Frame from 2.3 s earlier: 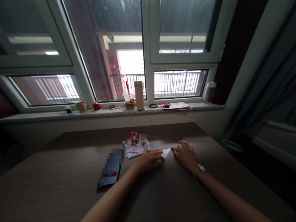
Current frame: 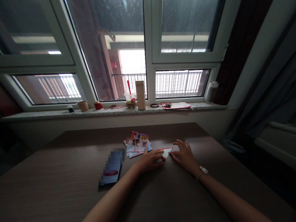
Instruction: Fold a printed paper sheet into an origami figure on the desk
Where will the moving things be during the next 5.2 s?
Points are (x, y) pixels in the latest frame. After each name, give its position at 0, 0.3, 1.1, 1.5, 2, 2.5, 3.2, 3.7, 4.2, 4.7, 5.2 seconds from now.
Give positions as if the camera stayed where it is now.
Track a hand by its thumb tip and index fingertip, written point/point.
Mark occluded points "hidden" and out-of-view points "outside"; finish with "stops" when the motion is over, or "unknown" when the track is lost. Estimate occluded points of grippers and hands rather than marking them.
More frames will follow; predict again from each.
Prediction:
right hand: (173, 154)/(170, 154) (175, 149)/(174, 149) (172, 157)/(167, 157) (172, 155)/(168, 155) (176, 149)/(173, 147) (173, 149)/(174, 150) (169, 156)/(169, 149) (168, 157)/(169, 150) (168, 160)/(169, 150) (170, 155)/(171, 149) (173, 153)/(173, 146)

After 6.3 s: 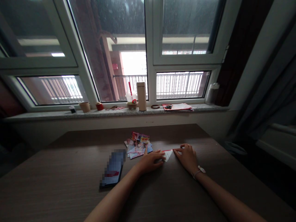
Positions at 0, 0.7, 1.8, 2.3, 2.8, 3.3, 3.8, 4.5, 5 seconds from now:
left hand: (164, 164)/(167, 160) (164, 164)/(166, 161) (163, 161)/(160, 154) (161, 157)/(161, 157) (164, 157)/(167, 153) (166, 156)/(166, 152) (166, 156)/(166, 152) (160, 155)/(162, 151) (158, 157)/(161, 153)
right hand: (176, 150)/(175, 150) (173, 153)/(172, 147) (171, 157)/(169, 155) (171, 155)/(169, 149) (170, 154)/(167, 150) (168, 153)/(166, 150) (168, 153)/(166, 150) (173, 155)/(167, 148) (174, 159)/(164, 156)

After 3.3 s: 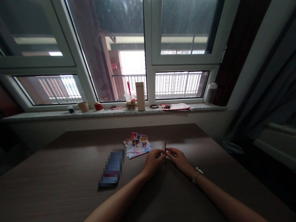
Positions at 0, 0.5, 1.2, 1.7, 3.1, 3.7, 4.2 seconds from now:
left hand: (165, 156)/(165, 152) (164, 156)/(164, 152) (158, 155)/(161, 151) (156, 156)/(160, 153) (164, 161)/(163, 155) stops
right hand: (167, 153)/(164, 150) (166, 153)/(164, 149) (172, 154)/(166, 147) (172, 158)/(163, 156) (167, 159)/(165, 155) stops

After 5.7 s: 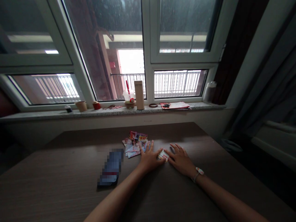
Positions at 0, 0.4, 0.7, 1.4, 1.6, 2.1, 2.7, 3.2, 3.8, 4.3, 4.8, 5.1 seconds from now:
right hand: (168, 158)/(164, 150) (169, 158)/(164, 149) (169, 158)/(165, 149) (172, 157)/(170, 151) (171, 160)/(166, 155) (172, 155)/(169, 153) (173, 154)/(170, 153) (172, 157)/(168, 152) (168, 155)/(165, 150) (172, 155)/(169, 152) (173, 154)/(171, 154) (169, 154)/(164, 151)

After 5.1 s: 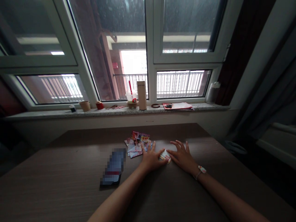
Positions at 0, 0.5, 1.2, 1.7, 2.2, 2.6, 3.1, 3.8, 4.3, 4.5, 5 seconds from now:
left hand: (168, 160)/(165, 148) (169, 160)/(164, 148) (168, 160)/(164, 148) (168, 160)/(164, 148) (168, 160)/(165, 149) (166, 160)/(164, 151) (163, 163)/(161, 155) (160, 158)/(159, 155) (165, 155)/(165, 149) (165, 155)/(166, 150) (163, 159)/(161, 156)
right hand: (171, 155)/(166, 151) (171, 155)/(168, 151) (173, 155)/(176, 157) (172, 157)/(166, 155) (169, 157)/(166, 156) (169, 156)/(166, 155) (170, 157)/(167, 156) (169, 157)/(167, 156) (169, 156)/(165, 153) (170, 156)/(166, 154) (170, 157)/(166, 155)

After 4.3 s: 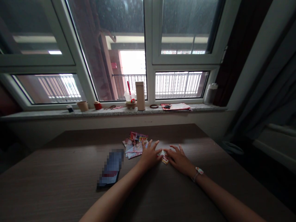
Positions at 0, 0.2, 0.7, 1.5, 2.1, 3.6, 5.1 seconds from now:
folded printed origami paper: (164, 156) (164, 156) (163, 157) (164, 156) (170, 154) (164, 157) (161, 159)
left hand: (163, 156)/(163, 150) (163, 156)/(164, 151) (161, 160)/(160, 157) (159, 162)/(159, 159) (157, 162)/(159, 152) (158, 161)/(158, 155) (160, 161)/(158, 152)
right hand: (168, 157)/(163, 154) (168, 157)/(164, 155) (168, 158)/(164, 156) (170, 156)/(170, 153) (174, 151)/(174, 151) (168, 158)/(163, 154) (166, 159)/(167, 158)

